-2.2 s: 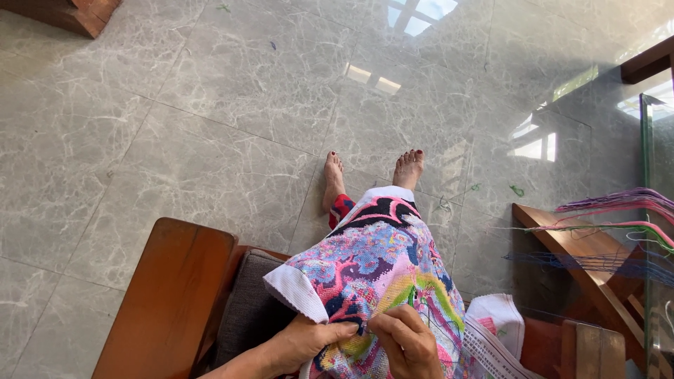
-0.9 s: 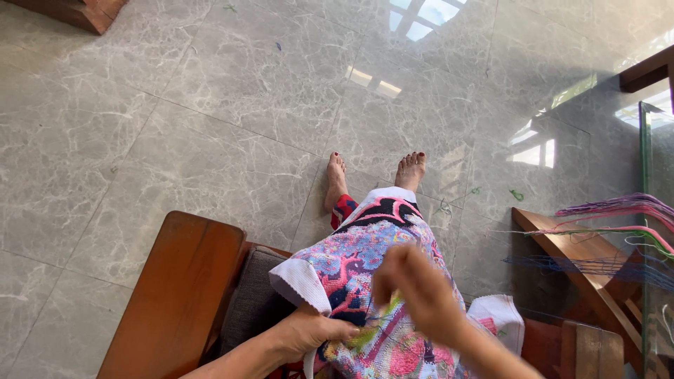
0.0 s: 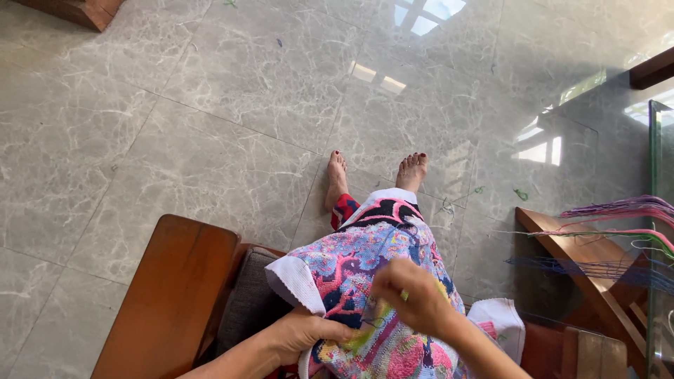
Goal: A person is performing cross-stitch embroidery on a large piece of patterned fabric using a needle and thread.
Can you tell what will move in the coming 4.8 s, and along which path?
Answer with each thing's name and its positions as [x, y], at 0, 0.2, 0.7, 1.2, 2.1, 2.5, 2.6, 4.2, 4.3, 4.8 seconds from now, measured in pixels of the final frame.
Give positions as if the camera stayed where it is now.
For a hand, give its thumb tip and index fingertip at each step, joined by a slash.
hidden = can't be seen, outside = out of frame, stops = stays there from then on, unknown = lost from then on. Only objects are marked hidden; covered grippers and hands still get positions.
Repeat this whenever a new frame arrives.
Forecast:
needle with dark blue thread: [371, 300] [409, 217] [382, 316] [364, 317] [363, 314] [365, 317] [368, 320] hidden [381, 340] [364, 328]
left hand: [354, 336]/[362, 313] [356, 333]/[366, 314] [358, 318]/[364, 296] [356, 318]/[361, 298] [357, 317]/[363, 297] [360, 317]/[367, 301] [360, 320]/[365, 294] [356, 323]/[357, 289] [354, 322]/[355, 287] [360, 330]/[359, 297]
right hand: [379, 281]/[379, 290] [413, 217]/[412, 224] [391, 315]/[389, 317] [370, 323]/[369, 318] [370, 319]/[366, 319] [369, 321]/[371, 319] [375, 320]/[377, 323] [438, 356]/[433, 350] [405, 341]/[398, 341] [369, 338]/[369, 324]

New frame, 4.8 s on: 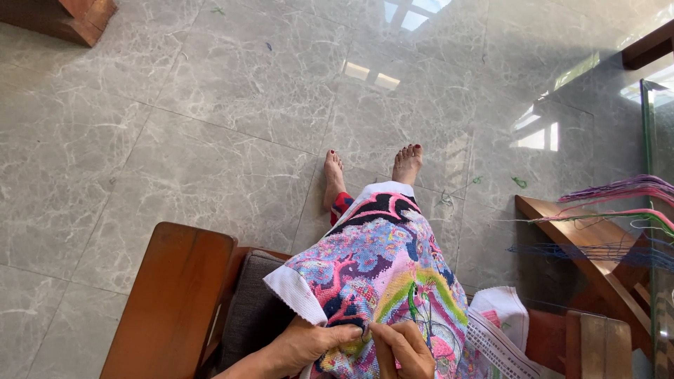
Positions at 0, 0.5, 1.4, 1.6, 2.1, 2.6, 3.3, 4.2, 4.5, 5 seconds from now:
needle with dark blue thread: [368, 325] [369, 327] [370, 326] [372, 326] [377, 333] [379, 336] [365, 311] [430, 160] [459, 173] [390, 233]
left hand: [363, 328]/[361, 295] [361, 331]/[359, 298] [363, 333]/[360, 298] [367, 333]/[366, 306] [372, 330]/[379, 328] [374, 336]/[384, 336] [361, 317]/[369, 303] [346, 328]/[360, 309] stops
right hand: [373, 335]/[372, 321] [373, 336]/[373, 323] [376, 334]/[374, 328] [378, 331]/[375, 330] [379, 341]/[381, 335] [382, 346]/[383, 338] [368, 327]/[374, 304] [454, 147]/[448, 155] [492, 168]/[473, 185] [396, 233]/[394, 240]

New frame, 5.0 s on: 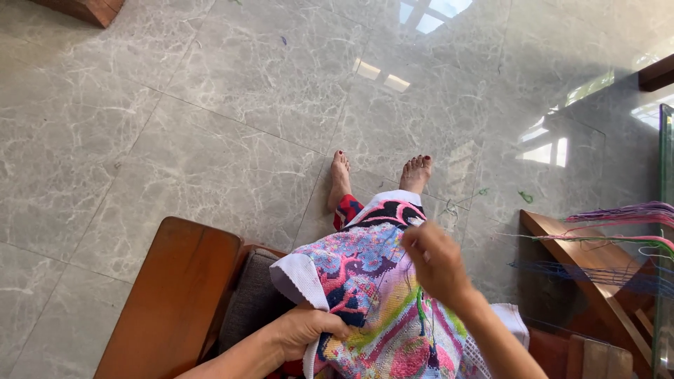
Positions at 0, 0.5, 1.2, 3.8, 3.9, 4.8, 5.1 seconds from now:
needle with dark blue thread: [402, 241] [427, 263] [369, 315] hidden hidden [369, 326] [369, 324]
left hand: [348, 335]/[363, 316] [356, 329]/[367, 306] [361, 318]/[367, 300] [356, 330]/[353, 322] [357, 333]/[359, 312] [364, 336]/[372, 304] [362, 325]/[368, 305]
right hand: [409, 241]/[406, 249] [427, 272]/[424, 276] [379, 323]/[376, 316] unknown

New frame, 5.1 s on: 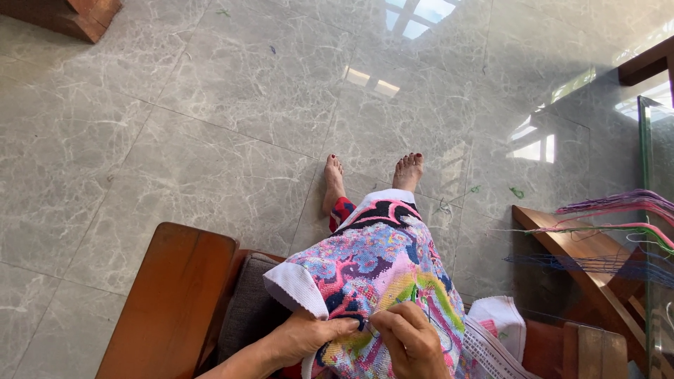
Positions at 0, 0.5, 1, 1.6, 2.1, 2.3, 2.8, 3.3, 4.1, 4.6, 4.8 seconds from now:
needle with dark blue thread: [368, 319] [365, 320] [372, 313] [458, 146] [412, 229] [396, 256] [362, 316] stops
left hand: [361, 320]/[366, 302] [363, 319]/[369, 300] [365, 335]/[371, 308] [359, 337]/[370, 309] [355, 329]/[360, 305] [358, 323]/[365, 298] [357, 322]/[362, 299] [358, 322]/[363, 293] [357, 318]/[361, 289] stops
right hand: [378, 322]/[373, 319] [373, 322]/[371, 321] [373, 329]/[372, 319] [501, 124]/[501, 129] [615, 259]/[592, 251] [455, 365]/[443, 357] [371, 322]/[369, 316] [375, 326]/[367, 314] [372, 322]/[366, 317] stops

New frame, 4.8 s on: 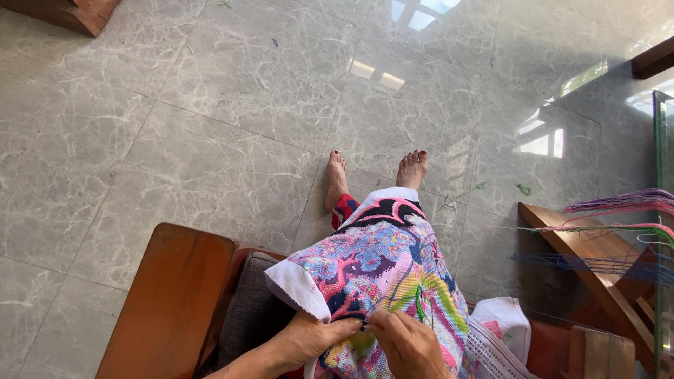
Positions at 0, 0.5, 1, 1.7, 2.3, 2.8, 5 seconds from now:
left hand: [364, 318]/[366, 288] [365, 320]/[368, 294] [367, 328]/[371, 295] [366, 322]/[369, 294] [365, 318]/[366, 290] [364, 321]/[365, 294] [358, 322]/[363, 306]
right hand: [372, 326]/[374, 319] [376, 328]/[373, 321] [372, 324]/[379, 323] [381, 325]/[380, 323] [378, 328]/[373, 318] [379, 327]/[372, 321] outside

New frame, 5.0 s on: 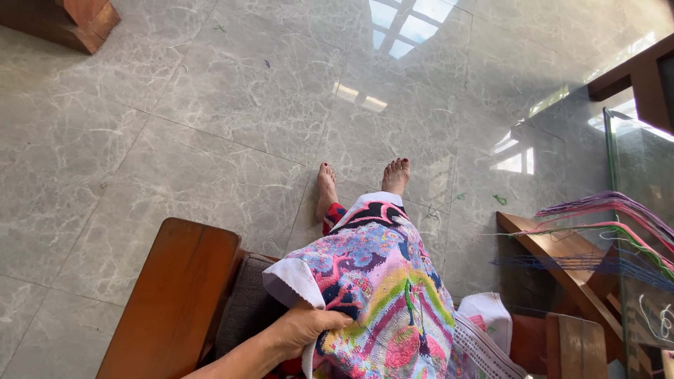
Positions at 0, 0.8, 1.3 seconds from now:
left hand: [353, 320]/[357, 306] [359, 326]/[363, 304] [365, 322]/[361, 291]
right hand: outside/[453, 367] [371, 326]/[366, 318] [372, 329]/[370, 320]

